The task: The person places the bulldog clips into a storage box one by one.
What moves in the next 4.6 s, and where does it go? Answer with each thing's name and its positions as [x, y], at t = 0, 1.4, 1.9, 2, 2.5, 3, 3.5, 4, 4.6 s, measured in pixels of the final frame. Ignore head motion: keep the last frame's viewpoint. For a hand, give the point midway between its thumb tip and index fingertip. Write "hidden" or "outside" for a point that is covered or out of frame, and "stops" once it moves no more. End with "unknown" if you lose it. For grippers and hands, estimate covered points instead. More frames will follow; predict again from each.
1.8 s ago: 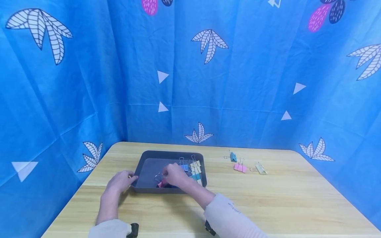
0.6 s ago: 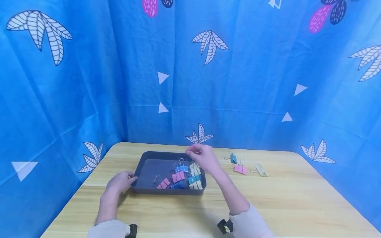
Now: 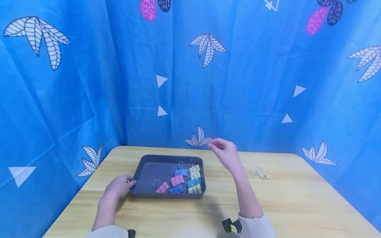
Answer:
pink bulldog clip: [240, 172] [240, 172] [240, 172] [240, 171] [239, 173] [239, 171] [233, 166] [225, 165] [218, 169]
right hand: [206, 145] [242, 163] [240, 169] [240, 169] [240, 172] [241, 170] [235, 165] [226, 163] [219, 166]

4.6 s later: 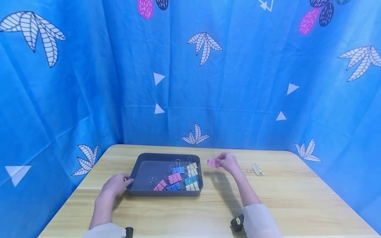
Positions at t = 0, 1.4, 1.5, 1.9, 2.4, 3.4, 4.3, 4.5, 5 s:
pink bulldog clip: [213, 163] [194, 162] [192, 162] [187, 164] [176, 167] [163, 171] [160, 178] stops
right hand: [214, 162] [194, 160] [192, 159] [186, 161] [175, 163] [162, 168] [160, 171] stops

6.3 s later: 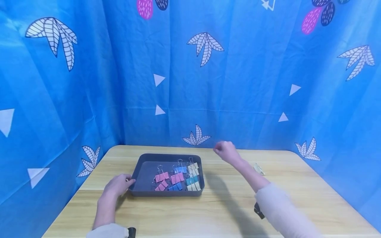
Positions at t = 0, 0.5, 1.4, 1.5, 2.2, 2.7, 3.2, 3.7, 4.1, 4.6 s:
pale yellow bulldog clip: [259, 169] [259, 169] [259, 169] [259, 170] [257, 171] [255, 171] [255, 172] [255, 171] [254, 169] [246, 163]
right hand: [212, 151] [232, 150] [259, 165] [259, 168] [257, 170] [255, 170] [257, 170] [256, 168] [255, 165] [247, 161]

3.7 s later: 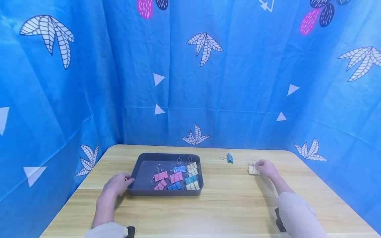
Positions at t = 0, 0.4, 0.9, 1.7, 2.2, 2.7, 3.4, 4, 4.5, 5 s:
pale yellow bulldog clip: [254, 170] [252, 168] [244, 163] [226, 156] [216, 155] [208, 154] [199, 155] [192, 155] [189, 156] [181, 155]
right hand: [255, 168] [254, 165] [246, 160] [227, 153] [215, 151] [207, 150] [198, 151] [190, 151] [187, 151] [180, 151]

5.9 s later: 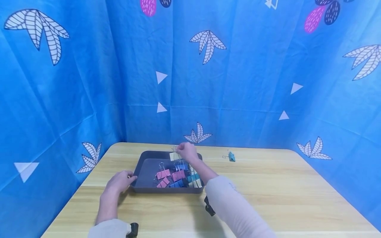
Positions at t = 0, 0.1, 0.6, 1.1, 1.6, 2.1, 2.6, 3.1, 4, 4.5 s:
pale yellow bulldog clip: [176, 156] [175, 157] [170, 160] [169, 164] [168, 166] stops
right hand: [174, 152] [173, 153] [169, 156] [167, 160] [167, 162] [169, 158] [186, 147] [213, 146] [233, 154] [230, 159]

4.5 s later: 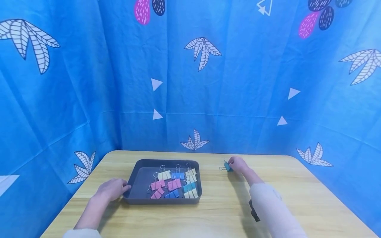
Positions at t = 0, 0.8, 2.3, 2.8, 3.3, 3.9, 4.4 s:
teal bulldog clip: [228, 167] [226, 172] [225, 170] [221, 169] [218, 167] [212, 166] [205, 165]
left hand: [125, 188] [126, 180] unknown
right hand: [227, 166] [224, 167] [222, 165] [219, 164] [215, 163] [209, 162] [203, 161]

